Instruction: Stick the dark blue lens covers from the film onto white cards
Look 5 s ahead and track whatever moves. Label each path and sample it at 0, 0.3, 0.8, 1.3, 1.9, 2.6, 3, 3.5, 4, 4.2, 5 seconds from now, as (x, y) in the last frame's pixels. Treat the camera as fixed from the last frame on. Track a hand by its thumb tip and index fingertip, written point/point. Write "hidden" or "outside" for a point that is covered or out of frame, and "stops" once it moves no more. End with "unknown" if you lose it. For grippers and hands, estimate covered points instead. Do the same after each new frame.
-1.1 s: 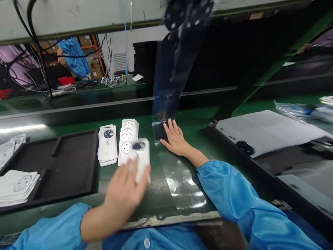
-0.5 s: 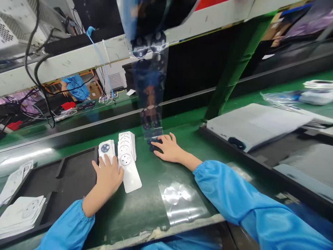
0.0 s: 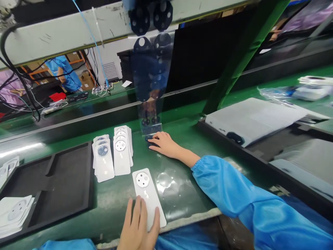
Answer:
dark blue lens cover: hidden (154, 145) (158, 150) (134, 180) (133, 182) (134, 181) (134, 181) (139, 182) stops
clear film strip of lens covers: (151, 115) (149, 122) (155, 131) stops
left hand: (164, 246)/(159, 207) (158, 226)/(165, 203) (160, 219)/(163, 202) (161, 221)/(162, 202) (162, 225)/(163, 204) (161, 224)/(162, 203) (162, 224)/(162, 203) (161, 223)/(163, 204) (160, 221)/(163, 203) stops
right hand: (150, 147)/(149, 141) (150, 147)/(151, 144) (149, 158)/(158, 158) (137, 180)/(142, 180) (139, 179)/(144, 181) (140, 178)/(145, 180) (140, 178)/(145, 180) (141, 176)/(151, 181) (142, 168)/(149, 171) (144, 163)/(150, 166) (139, 180)/(140, 177)

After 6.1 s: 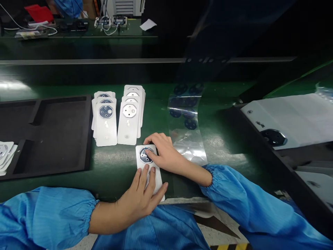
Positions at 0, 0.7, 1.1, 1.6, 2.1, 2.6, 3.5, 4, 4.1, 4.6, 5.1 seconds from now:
white card: (150, 172) (149, 172) (150, 172) (159, 197) (103, 114) (98, 123) stops
white card: (128, 123) (128, 123) (128, 123) (128, 123) (128, 123) (131, 128) (153, 187) stops
dark blue lens cover: (147, 156) (146, 154) (146, 154) (161, 175) (96, 101) (96, 110) stops
clear film strip of lens covers: (186, 101) (186, 101) (186, 101) (186, 101) (173, 89) (171, 90) (178, 95) (181, 89) (181, 90) (178, 89) (182, 90)
left hand: (157, 194)/(167, 181) (158, 195)/(167, 182) (158, 194)/(168, 182) (163, 221)/(176, 210) (99, 128)/(113, 115) (139, 153)/(133, 134) (151, 199)/(155, 192) stops
right hand: (148, 151)/(144, 148) (151, 167)/(144, 158) (155, 162)/(144, 159) (200, 107)/(195, 97) (172, 114)/(170, 105) (166, 118)/(161, 112) (164, 122)/(162, 115) (162, 120)/(162, 105) (161, 120)/(162, 106) (161, 120)/(167, 117) (166, 119)/(174, 122)

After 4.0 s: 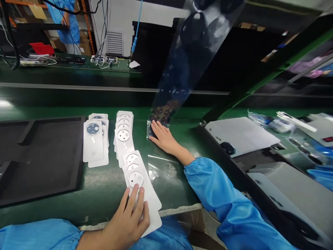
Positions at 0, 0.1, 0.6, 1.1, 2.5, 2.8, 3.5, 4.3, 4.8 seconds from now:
dark blue lens cover: hidden hidden (155, 135) (157, 137) (148, 165) (135, 176) (132, 180) stops
clear film strip of lens covers: (162, 113) (163, 114) (160, 114) (163, 114) (161, 125) stops
right hand: (149, 138)/(148, 125) (149, 138)/(149, 127) (149, 138)/(153, 135) (152, 137)/(159, 139) (146, 163)/(146, 153) (134, 174)/(138, 169) (133, 177)/(137, 175) (135, 174)/(138, 170) (135, 175)/(137, 172)

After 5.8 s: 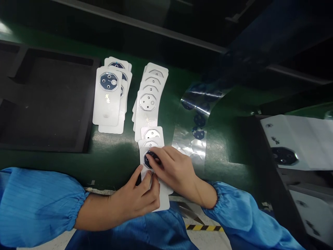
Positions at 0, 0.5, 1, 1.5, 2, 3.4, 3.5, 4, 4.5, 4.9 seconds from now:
white card: (155, 179) (154, 179) (155, 180) (113, 97) (101, 79) stops
white card: (168, 179) (168, 179) (168, 179) (168, 179) (168, 179) (158, 177) stops
dark blue lens cover: (151, 160) (150, 158) (151, 157) (112, 72) (109, 79) stops
dark blue lens cover: hidden hidden hidden hidden (203, 118) (154, 157) stops
clear film strip of lens covers: (200, 99) (200, 99) (200, 99) (210, 80) (208, 82) (203, 104) stops
left hand: (152, 193)/(156, 188) (151, 190)/(156, 186) (151, 197)/(159, 189) (117, 119)/(133, 107) (132, 143)/(140, 130) (153, 194)/(165, 185) stops
right hand: (151, 155)/(150, 153) (147, 151)/(152, 134) (196, 118)/(198, 101) (195, 117)/(193, 102) (195, 117)/(199, 116) (155, 154)/(158, 156) (155, 155)/(158, 156) (156, 155)/(157, 156) (155, 153)/(157, 156) (151, 154)/(161, 157)

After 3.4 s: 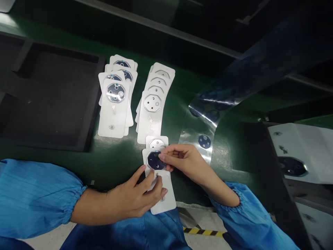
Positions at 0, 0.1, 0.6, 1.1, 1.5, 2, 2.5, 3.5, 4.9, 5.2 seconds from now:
white card: (159, 181) (159, 180) (159, 180) (159, 181) (159, 181) (158, 180) (173, 192) (123, 102) stops
white card: (158, 144) (158, 144) (158, 144) (158, 144) (158, 144) (158, 144) (158, 144) (161, 166) (161, 173) (157, 178)
dark blue lens cover: (157, 160) (157, 161) (156, 160) (157, 160) (156, 160) (156, 159) (168, 158) (122, 84) stops
dark blue lens cover: (204, 142) (204, 142) (204, 142) (204, 142) (204, 142) (204, 142) (204, 142) hidden (237, 134) (158, 154)
clear film strip of lens covers: (208, 108) (208, 108) (208, 108) (208, 108) (208, 108) (208, 108) (218, 95) (202, 85) (193, 98) (193, 98)
left hand: (153, 198)/(166, 189) (153, 198)/(166, 190) (153, 198)/(166, 190) (152, 198)/(167, 191) (152, 198)/(167, 191) (152, 197)/(165, 190) (157, 203)/(174, 195) (149, 195)/(170, 178) (150, 205)/(167, 182) (151, 198)/(164, 182)
right hand: (158, 157)/(160, 159) (158, 158)/(160, 159) (158, 158)/(159, 159) (158, 157)/(159, 159) (153, 157)/(163, 160) (156, 146)/(165, 149) (225, 115)/(220, 108) (199, 139)/(194, 124) (261, 143)/(242, 141) (163, 159)/(167, 153)

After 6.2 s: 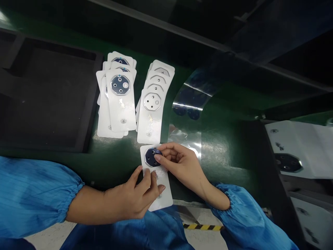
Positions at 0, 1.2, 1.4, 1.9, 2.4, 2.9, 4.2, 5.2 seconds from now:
white card: (156, 177) (156, 177) (156, 177) (154, 178) (164, 157) (123, 108) (132, 127) (132, 127)
white card: (150, 117) (150, 117) (150, 117) (150, 117) (150, 117) (150, 117) (148, 164) (157, 172)
dark blue lens cover: (153, 157) (152, 157) (152, 157) (150, 156) (160, 135) (128, 79) hidden hidden
dark blue lens cover: (180, 110) (180, 110) (180, 110) (180, 110) hidden hidden (187, 116) (156, 154)
clear film strip of lens covers: (191, 99) (191, 99) (191, 99) (191, 99) (202, 95) (201, 83) (217, 85) (205, 100)
left hand: (152, 197)/(164, 186) (153, 195)/(165, 186) (153, 196)/(165, 186) (150, 194)/(164, 185) (150, 185)/(165, 175) (95, 128)/(117, 123) (163, 208)/(167, 190) (159, 197)/(169, 185)
right hand: (155, 156)/(157, 152) (155, 160)/(154, 154) (153, 160)/(157, 154) (163, 136)/(164, 121) (195, 115)/(191, 116) (182, 123)/(188, 112) (187, 125)/(193, 124) (160, 155)/(162, 146)

